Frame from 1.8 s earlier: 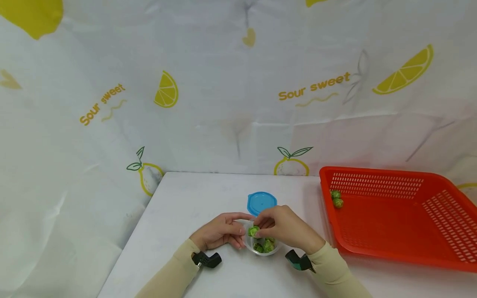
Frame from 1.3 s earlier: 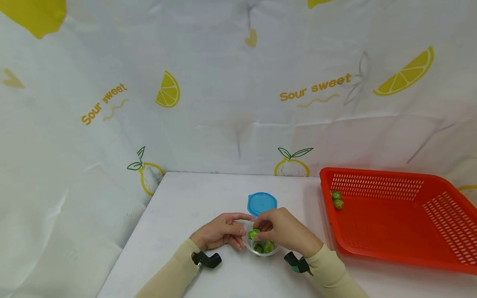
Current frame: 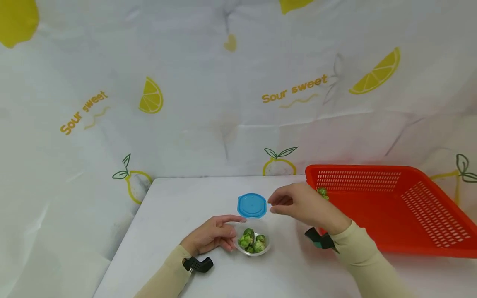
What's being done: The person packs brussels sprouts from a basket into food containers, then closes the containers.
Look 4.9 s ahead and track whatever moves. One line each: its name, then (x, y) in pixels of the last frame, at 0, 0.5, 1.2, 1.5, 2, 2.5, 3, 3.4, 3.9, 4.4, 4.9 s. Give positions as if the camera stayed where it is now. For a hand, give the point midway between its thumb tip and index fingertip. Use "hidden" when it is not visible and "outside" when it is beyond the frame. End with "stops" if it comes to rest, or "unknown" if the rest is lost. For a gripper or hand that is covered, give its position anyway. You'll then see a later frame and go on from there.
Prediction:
green brussels sprout: (325, 198) (325, 198) (325, 198) (323, 199) (323, 198) (330, 198) (335, 196) (308, 195) (269, 211) (255, 227) (251, 234)
right hand: (277, 209) (327, 192) (329, 199) (329, 199) (329, 199) (335, 198) (339, 197) (313, 196) (276, 212) (260, 228) (255, 236)

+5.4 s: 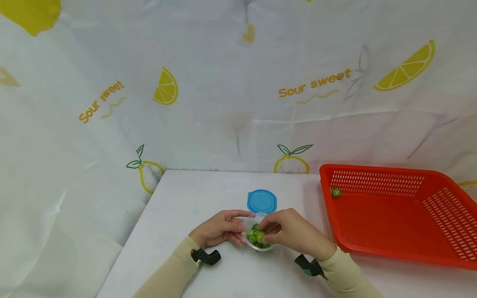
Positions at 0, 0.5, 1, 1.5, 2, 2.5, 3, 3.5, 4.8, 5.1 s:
green brussels sprout: (261, 236) (261, 236) (264, 230) (263, 226) stops
green brussels sprout: (335, 192) (335, 192) (335, 192) (335, 192) (335, 192) (335, 192) (336, 193) (335, 193) (342, 190) (351, 188)
right hand: (265, 238) (265, 239) (269, 233) (271, 229) (303, 203) (346, 190) (350, 192) (346, 194) (350, 191) (359, 190)

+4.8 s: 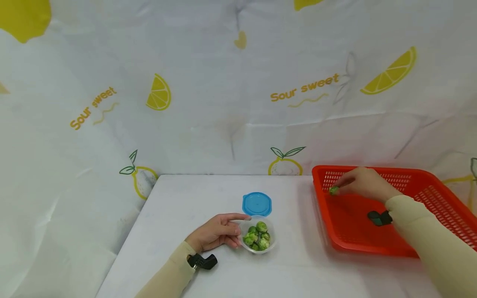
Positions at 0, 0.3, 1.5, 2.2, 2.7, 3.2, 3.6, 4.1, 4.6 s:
green brussels sprout: (334, 190) (342, 188) (260, 227) (257, 232) stops
left hand: (250, 227) (250, 227) (250, 225) (249, 226) (249, 225) (242, 200) (248, 197) (247, 198) (246, 192)
right hand: (342, 191) (349, 189) (267, 230) (264, 233) (272, 207) (278, 202) (275, 203) (275, 199) (279, 192)

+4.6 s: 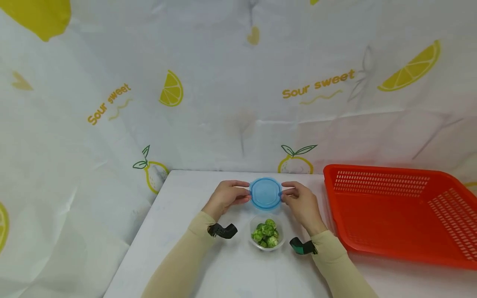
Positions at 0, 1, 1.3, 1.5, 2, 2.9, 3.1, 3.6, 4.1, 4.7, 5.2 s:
blue plastic lid: (265, 193) (266, 222) (267, 225) (266, 227) (266, 228) (266, 229) (265, 229) (265, 220) stops
clear plastic food container: (266, 233) (266, 233) (266, 233) (266, 233) (266, 233) (266, 233) (266, 233) (265, 224) stops
left hand: (255, 189) (253, 222) (254, 226) (254, 229) (254, 222) (259, 224) (259, 222) (258, 214) stops
right hand: (288, 190) (289, 222) (289, 225) (289, 227) (286, 220) (285, 223) (285, 222) (284, 216) stops

